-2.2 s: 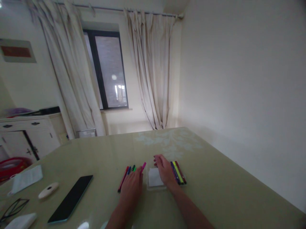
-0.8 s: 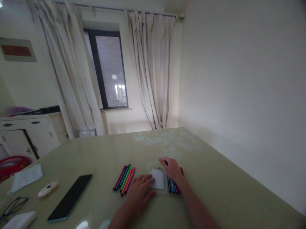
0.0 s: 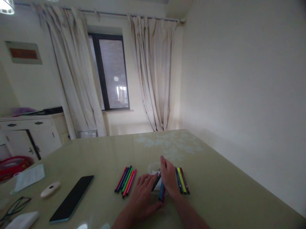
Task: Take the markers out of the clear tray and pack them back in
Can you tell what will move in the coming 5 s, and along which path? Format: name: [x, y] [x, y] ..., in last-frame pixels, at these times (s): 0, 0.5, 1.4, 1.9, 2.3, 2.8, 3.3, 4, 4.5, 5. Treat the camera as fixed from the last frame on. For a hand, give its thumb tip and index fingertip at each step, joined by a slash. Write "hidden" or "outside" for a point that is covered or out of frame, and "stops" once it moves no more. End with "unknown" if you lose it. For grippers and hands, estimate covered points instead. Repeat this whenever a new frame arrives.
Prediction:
dark purple marker: [178, 181] [178, 181] [178, 181] [178, 181] [178, 185] [179, 174] [160, 179] [155, 184] [143, 176] [142, 180]
yellow marker: [182, 180] [182, 180] [182, 180] [182, 180] [182, 186] [181, 179] [160, 186] [155, 179] [142, 173] [139, 178]
black marker: [156, 182] [142, 181] [117, 180] stops
magenta marker: [163, 192] [145, 188] [115, 180] stops
light blue marker: [161, 190] [144, 185] [115, 176] stops
yellow marker cap: hidden hidden hidden hidden hidden hidden hidden hidden [145, 167] [141, 173]
left hand: [162, 206]/[159, 175] [146, 184]/[152, 170] [154, 192]/[155, 178] [156, 195]/[157, 182] [157, 194]/[157, 182] [158, 194]/[158, 182] [160, 193]/[157, 176] [147, 189]/[154, 173] [134, 180]/[140, 171] [136, 183]/[137, 172]
right hand: [162, 156]/[161, 167] [154, 162]/[154, 171] [173, 160]/[173, 166] [169, 163]/[171, 168] [167, 161]/[171, 167] [183, 148]/[186, 159] [171, 156]/[171, 168] [162, 161]/[158, 172] [153, 164]/[152, 166] [163, 170]/[161, 166]

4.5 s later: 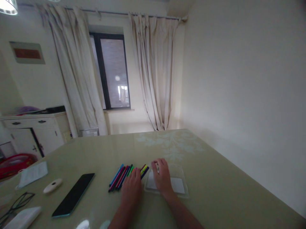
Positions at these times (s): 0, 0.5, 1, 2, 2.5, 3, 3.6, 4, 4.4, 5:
clear plastic tray: [166, 181] [171, 179] [187, 174] stops
dark purple marker: [143, 175] [142, 179] [132, 174] [139, 178] [134, 176] [144, 189] stops
yellow marker: [142, 172] [139, 177] hidden hidden [139, 185] [140, 182] [140, 179] [141, 178] [137, 176] [149, 188]
dark purple marker cap: hidden [147, 174] [136, 168] [146, 177] [167, 160] [160, 168] stops
yellow marker cap: [145, 167] [141, 172] hidden hidden [143, 180] [145, 178] [146, 175] [155, 169] [162, 164] [158, 169]
left hand: [135, 179]/[140, 171] [136, 182]/[137, 171] [129, 177]/[131, 170] [143, 179]/[144, 179] [141, 175]/[143, 174] [145, 180]/[146, 181] [143, 177]/[145, 178] [147, 176]/[148, 177] [141, 179]/[141, 169] [150, 192]/[148, 191]
right hand: [154, 164]/[152, 166] [163, 170]/[162, 166] [182, 167]/[175, 160] [149, 178]/[143, 175] [164, 162]/[162, 162] [161, 168]/[160, 168] [146, 175]/[144, 174] [148, 174]/[147, 173] [164, 163]/[162, 164] [159, 170]/[159, 170]

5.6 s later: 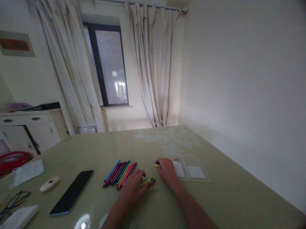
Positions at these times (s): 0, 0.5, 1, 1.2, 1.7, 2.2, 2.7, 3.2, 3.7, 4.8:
brown marker: hidden [135, 171] [140, 171] [138, 172] [142, 182] [141, 184] stops
pink marker: [131, 173] [131, 173] [131, 173] [131, 173] [131, 173] [133, 171] [139, 173] [138, 172] [126, 170] [138, 179]
brown marker cap: hidden [139, 165] [146, 169] [152, 164] stops
pink marker cap: hidden hidden hidden [132, 165] [132, 165] [137, 167] [147, 170] [146, 168] [165, 154] hidden
left hand: [149, 180]/[145, 179] [132, 173]/[131, 171] [142, 172]/[144, 172] [139, 171]/[141, 172] [143, 175]/[143, 178] [130, 172]/[130, 172] [141, 171]/[140, 173] [141, 170]/[143, 172] [131, 166]/[132, 170] [128, 175]/[127, 174]
right hand: [159, 165]/[156, 164] [161, 165]/[156, 162] [147, 170]/[145, 169] [154, 163]/[151, 163] [155, 163]/[153, 164] [153, 163]/[151, 164] [147, 169]/[146, 169] [147, 167]/[145, 168] [164, 154]/[162, 154] [151, 166]/[150, 166]

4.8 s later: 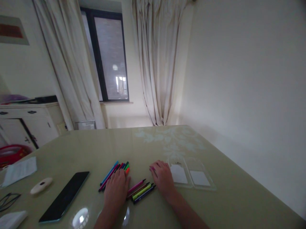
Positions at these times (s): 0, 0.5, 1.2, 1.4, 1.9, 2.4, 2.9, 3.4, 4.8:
orange marker: [125, 174] [135, 178] [138, 179] [129, 172] [134, 187] stops
bright green marker: [122, 177] [122, 177] [122, 177] [122, 177] [122, 177] [126, 176] [138, 180] [128, 173] hidden
dark green marker: [120, 176] [120, 176] [120, 176] [120, 176] [120, 176] [120, 176] [120, 176] hidden [136, 180]
orange marker cap: [128, 171] [140, 173] [150, 173] [169, 156] [159, 172] [160, 171] stops
bright green marker cap: [127, 167] [127, 167] [127, 167] [127, 167] [127, 167] [130, 171] [145, 179] [164, 160] hidden
dark green marker cap: [127, 163] [127, 163] [127, 163] [127, 163] [127, 163] [127, 163] [127, 163] [127, 163] [144, 176]
left hand: [127, 177]/[125, 177] [135, 175]/[135, 177] [140, 178]/[142, 179] [133, 171]/[137, 171] [134, 175]/[134, 177] [127, 174]/[124, 178] [140, 181]/[144, 181] [131, 171]/[132, 176] [139, 179]/[142, 182]
right hand: [151, 169]/[150, 169] [145, 174]/[143, 167] [153, 170]/[151, 171] [167, 156]/[164, 156] [160, 171]/[159, 172] [161, 170]/[160, 171] [145, 179]/[143, 177] [161, 164]/[158, 162] [145, 179]/[143, 175]

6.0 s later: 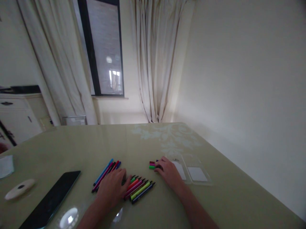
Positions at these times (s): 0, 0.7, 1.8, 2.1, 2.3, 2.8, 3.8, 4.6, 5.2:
dark blue marker: hidden [127, 168] [122, 174] [122, 182] stops
red marker: hidden hidden hidden [114, 169] [114, 169] [134, 176] [121, 180] stops
black marker: [105, 178] [105, 178] [105, 178] [105, 178] [105, 178] [105, 178] [109, 171] [134, 179] [118, 173]
magenta marker: [104, 177] [104, 177] [104, 177] [104, 177] [104, 177] [104, 177] [104, 177] [104, 177] [107, 171]
dark blue marker cap: hidden [134, 164] [153, 168] hidden hidden hidden [151, 167] stops
red marker cap: [118, 163] [118, 163] [118, 163] [117, 164] [118, 164] [141, 174] [156, 168] hidden hidden
black marker cap: hidden hidden hidden hidden hidden [113, 165] [112, 166] [141, 177] [155, 164]
left hand: [129, 174]/[125, 181] [127, 170]/[128, 170] [125, 171]/[126, 173] [114, 167]/[112, 168] [113, 168]/[111, 171] [136, 178]/[139, 178] [112, 168]/[109, 170] [135, 179]/[137, 182] [122, 168]/[121, 172]
right hand: [156, 168]/[155, 169] [153, 164]/[151, 157] [153, 169]/[149, 168] [151, 169]/[150, 168] [151, 166]/[150, 165] [140, 178]/[138, 173] [157, 172]/[156, 171] [142, 179]/[140, 177] [156, 164]/[153, 163]

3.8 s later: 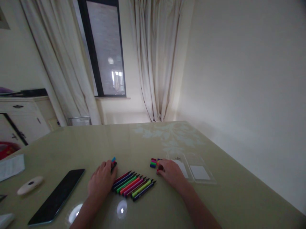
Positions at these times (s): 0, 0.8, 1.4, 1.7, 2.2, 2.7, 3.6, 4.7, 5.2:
black marker: [111, 169] [134, 177] [118, 171] [120, 173] stops
magenta marker: [106, 175] [106, 175] [109, 169] [111, 167] [117, 168] [133, 177] [119, 174] stops
light blue marker: [112, 162] [112, 162] [112, 162] [112, 162] [112, 162] [112, 162] [112, 162] [135, 173] [112, 164]
black marker cap: [115, 164] [143, 175] [156, 163] [153, 167] stops
magenta marker cap: [114, 163] [114, 163] [114, 163] [114, 164] [122, 162] [141, 175] [160, 165] hidden [159, 172]
light blue marker cap: [114, 159] [114, 159] [114, 159] [114, 159] [114, 159] [114, 159] [114, 159] [147, 172] [161, 158]
left hand: [114, 166]/[112, 168] [137, 177]/[139, 180] [124, 166]/[123, 170] [115, 165]/[113, 168] [118, 166]/[117, 170] [138, 175]/[138, 181] [118, 166]/[117, 170] [140, 175]/[142, 176] [116, 162]/[116, 166]
right hand: [159, 170]/[158, 170] [144, 177]/[142, 175] [157, 163]/[154, 162] [153, 169]/[152, 168] [148, 168]/[146, 162] [141, 180]/[141, 177] [158, 165]/[154, 164] [147, 175]/[145, 166] [159, 159]/[156, 157]

